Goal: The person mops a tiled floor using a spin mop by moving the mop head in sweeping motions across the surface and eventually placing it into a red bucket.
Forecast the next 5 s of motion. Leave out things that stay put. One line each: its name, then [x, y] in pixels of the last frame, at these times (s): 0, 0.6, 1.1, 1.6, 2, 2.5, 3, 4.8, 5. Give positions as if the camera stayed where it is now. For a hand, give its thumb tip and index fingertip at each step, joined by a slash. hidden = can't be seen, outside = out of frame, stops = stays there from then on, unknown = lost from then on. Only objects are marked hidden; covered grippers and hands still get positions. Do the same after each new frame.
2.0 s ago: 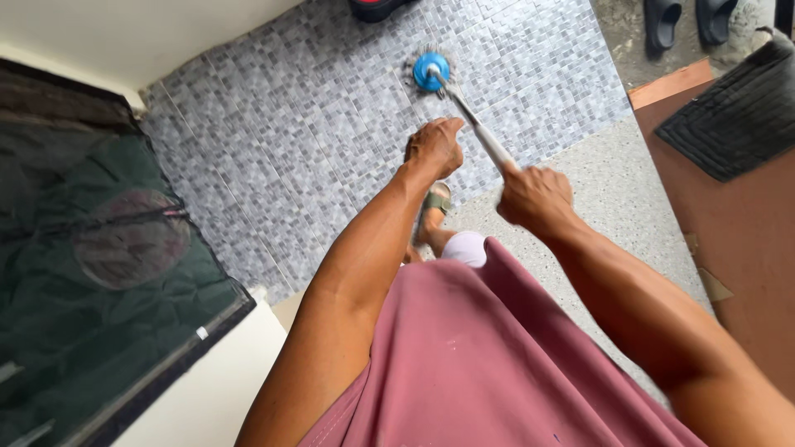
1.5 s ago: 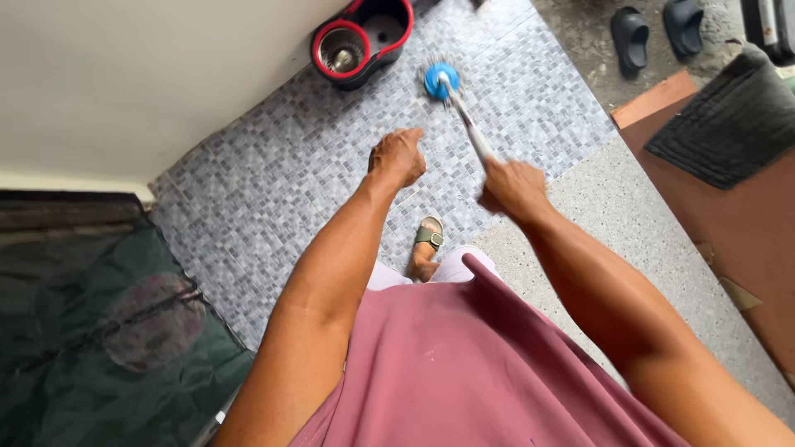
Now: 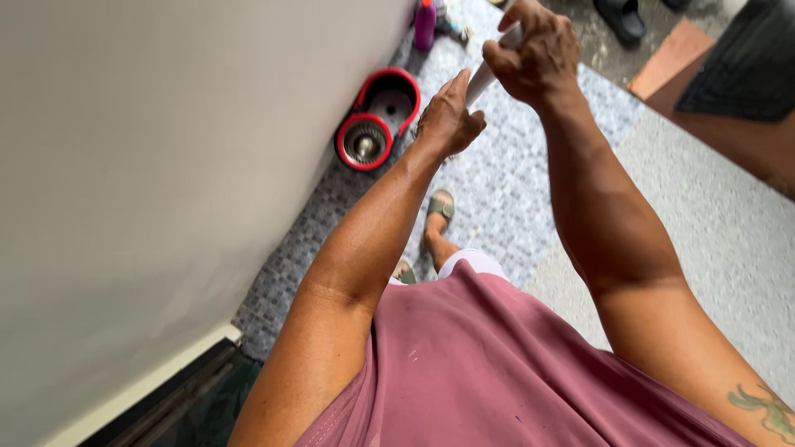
spin mop with blue head and grey handle: [479, 82] outside outside outside outside outside [392, 40] [362, 12] [358, 26]
left hand: [482, 116]/[464, 69] outside outside outside outside [418, 15]/outside [389, 48]/[389, 12] [394, 10]/[389, 4] [387, 31]/[384, 43]
right hand: [494, 40]/[510, 20] outside unknown

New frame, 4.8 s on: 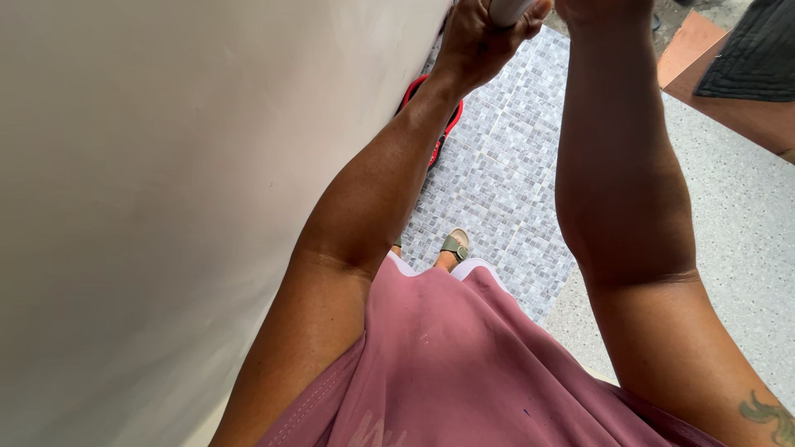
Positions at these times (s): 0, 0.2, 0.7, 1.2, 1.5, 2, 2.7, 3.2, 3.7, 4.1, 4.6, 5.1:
spin mop with blue head and grey handle: [503, 14] [490, 27] [473, 69] [450, 117] [453, 94] [441, 122] [452, 104] [445, 119] [448, 131] [455, 124] [459, 125] [467, 115]
left hand: [541, 10]/[532, 5] [524, 30]/[514, 42] [488, 90]/[483, 80] [458, 121]/[453, 84] [454, 145]/[442, 78] [445, 152]/[437, 85] [438, 157]/[429, 90] [439, 151]/[433, 84] [432, 156]/[427, 92] stops

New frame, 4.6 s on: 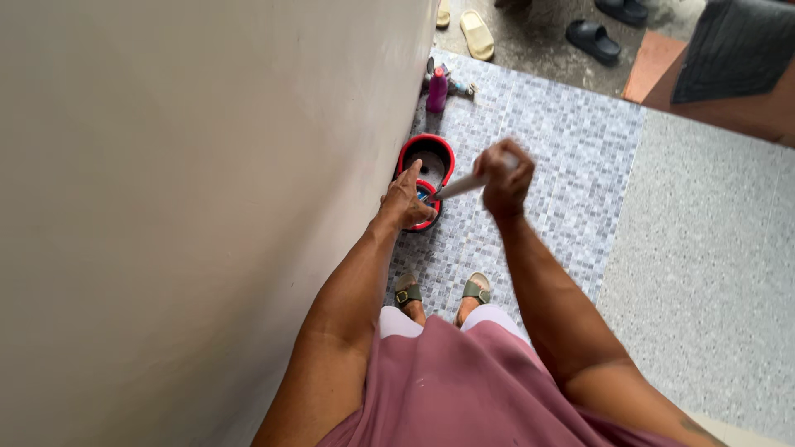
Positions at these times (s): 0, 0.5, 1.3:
right hand: [492, 150]/[488, 166] [501, 136]/[497, 155] [463, 169]/[459, 182]

